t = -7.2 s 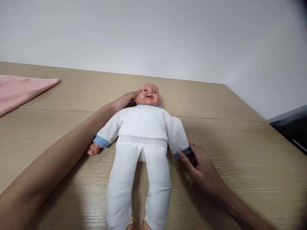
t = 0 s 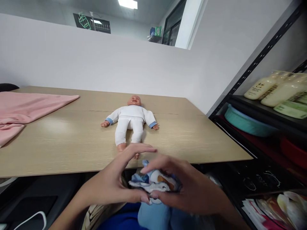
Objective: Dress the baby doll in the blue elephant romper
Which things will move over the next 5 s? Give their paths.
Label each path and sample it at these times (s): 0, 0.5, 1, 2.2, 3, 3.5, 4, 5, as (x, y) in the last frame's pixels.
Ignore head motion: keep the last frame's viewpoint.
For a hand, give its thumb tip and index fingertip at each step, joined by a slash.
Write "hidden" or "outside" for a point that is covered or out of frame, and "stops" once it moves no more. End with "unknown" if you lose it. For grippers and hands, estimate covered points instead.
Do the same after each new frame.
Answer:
blue elephant romper: (155, 197) (145, 191) (112, 204) (125, 198) (127, 158) (122, 145) (119, 143) (128, 134)
left hand: (147, 200)/(152, 152) (144, 165)/(144, 155) (137, 180)/(138, 176) (134, 181)/(133, 182) (104, 190)/(130, 180) (117, 156)/(116, 145) (116, 155)/(117, 146) (120, 141)/(122, 137)
right hand: (155, 194)/(146, 171) (152, 172)/(156, 167) (157, 177)/(162, 178) (140, 207)/(124, 179) (140, 176)/(124, 167) (127, 158)/(124, 156) (129, 155)/(126, 148) (133, 146)/(127, 131)

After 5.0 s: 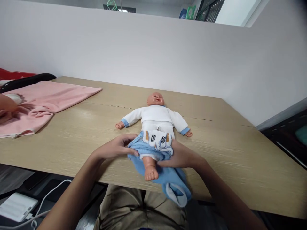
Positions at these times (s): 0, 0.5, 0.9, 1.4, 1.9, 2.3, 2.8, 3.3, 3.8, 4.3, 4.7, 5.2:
blue elephant romper: (158, 162) (160, 164) (166, 168) (172, 173) (174, 166) (174, 164) (171, 169) (170, 165) (166, 156) (162, 153) (156, 155) (157, 140)
left hand: (141, 155)/(143, 148) (146, 136)/(146, 129) (164, 149)/(166, 140) (162, 172)/(164, 166) (163, 177)/(164, 174) (181, 163)/(174, 163) (173, 169)/(168, 158) (168, 161)/(174, 146) (171, 156)/(170, 156) (157, 153)/(153, 141) (139, 159)/(138, 153) (144, 126)/(142, 127)
right hand: (156, 164)/(150, 141) (172, 155)/(170, 151) (174, 171)/(174, 169) (189, 189)/(173, 169) (186, 189)/(171, 168) (179, 162)/(177, 151) (184, 178)/(185, 172) (181, 170)/(179, 160) (185, 157)/(181, 150) (181, 149)/(179, 148) (177, 142)/(176, 143) (172, 125)/(173, 127)

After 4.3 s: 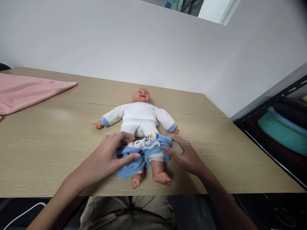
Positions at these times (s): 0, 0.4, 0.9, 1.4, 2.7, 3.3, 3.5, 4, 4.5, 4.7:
baby doll: (139, 121) (139, 121) (139, 121) (139, 121) (139, 121) (139, 121) (139, 121) (146, 117) stops
blue elephant romper: (144, 153) (139, 156) (140, 139) (142, 127) (144, 134) (144, 134) (144, 133) (144, 131) (143, 124) (143, 123)
left hand: (139, 154)/(135, 141) (119, 163)/(119, 155) (124, 125)/(123, 126) (132, 109)/(130, 112) (132, 112)/(133, 114) (133, 113)/(134, 111) (132, 107)/(132, 108) (131, 105)/(130, 108) (129, 112)/(130, 111) (124, 111)/(123, 109)
right hand: (165, 147)/(163, 145) (161, 140)/(160, 141) (156, 122)/(158, 124) (155, 112)/(157, 116) (161, 120)/(161, 123) (159, 117)/(156, 116) (161, 114)/(159, 112) (133, 102)/(130, 103) (131, 99)/(123, 93) (137, 104)/(127, 99)

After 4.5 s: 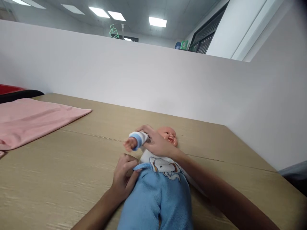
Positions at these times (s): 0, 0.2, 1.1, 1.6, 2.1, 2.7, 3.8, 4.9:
baby doll: (160, 178) (160, 180) (160, 173) (158, 173) (158, 173) (162, 174) (164, 179) (167, 181)
blue elephant romper: (158, 195) (158, 197) (154, 194) (155, 191) (159, 195) (162, 195) (161, 202) (165, 207)
left hand: (138, 167)/(139, 168) (132, 167)/(132, 166) (143, 144)/(139, 143) (146, 142)/(148, 146) unknown
right hand: (142, 144)/(134, 137) (149, 151)/(138, 146) (151, 148)/(151, 149) (149, 147)/(154, 148) (151, 147)/(156, 149) (162, 150)/(168, 156) (205, 168)/(215, 160) (193, 159)/(191, 165)

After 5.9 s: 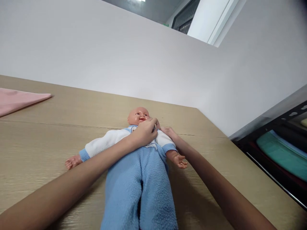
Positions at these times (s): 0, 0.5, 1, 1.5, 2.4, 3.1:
blue elephant romper: (141, 177) (140, 178) (142, 177) (143, 182) (141, 185) (145, 188)
left hand: (154, 130)/(159, 129) (151, 130)/(156, 128) (160, 128)/(159, 126) (125, 126)/(122, 128) (118, 145)/(113, 151) (136, 169)/(132, 158)
right hand: (160, 127)/(158, 126) (178, 151)/(167, 137) (174, 147)/(171, 138) (163, 147)/(163, 149) (160, 149)/(161, 150) (179, 155)/(179, 146)

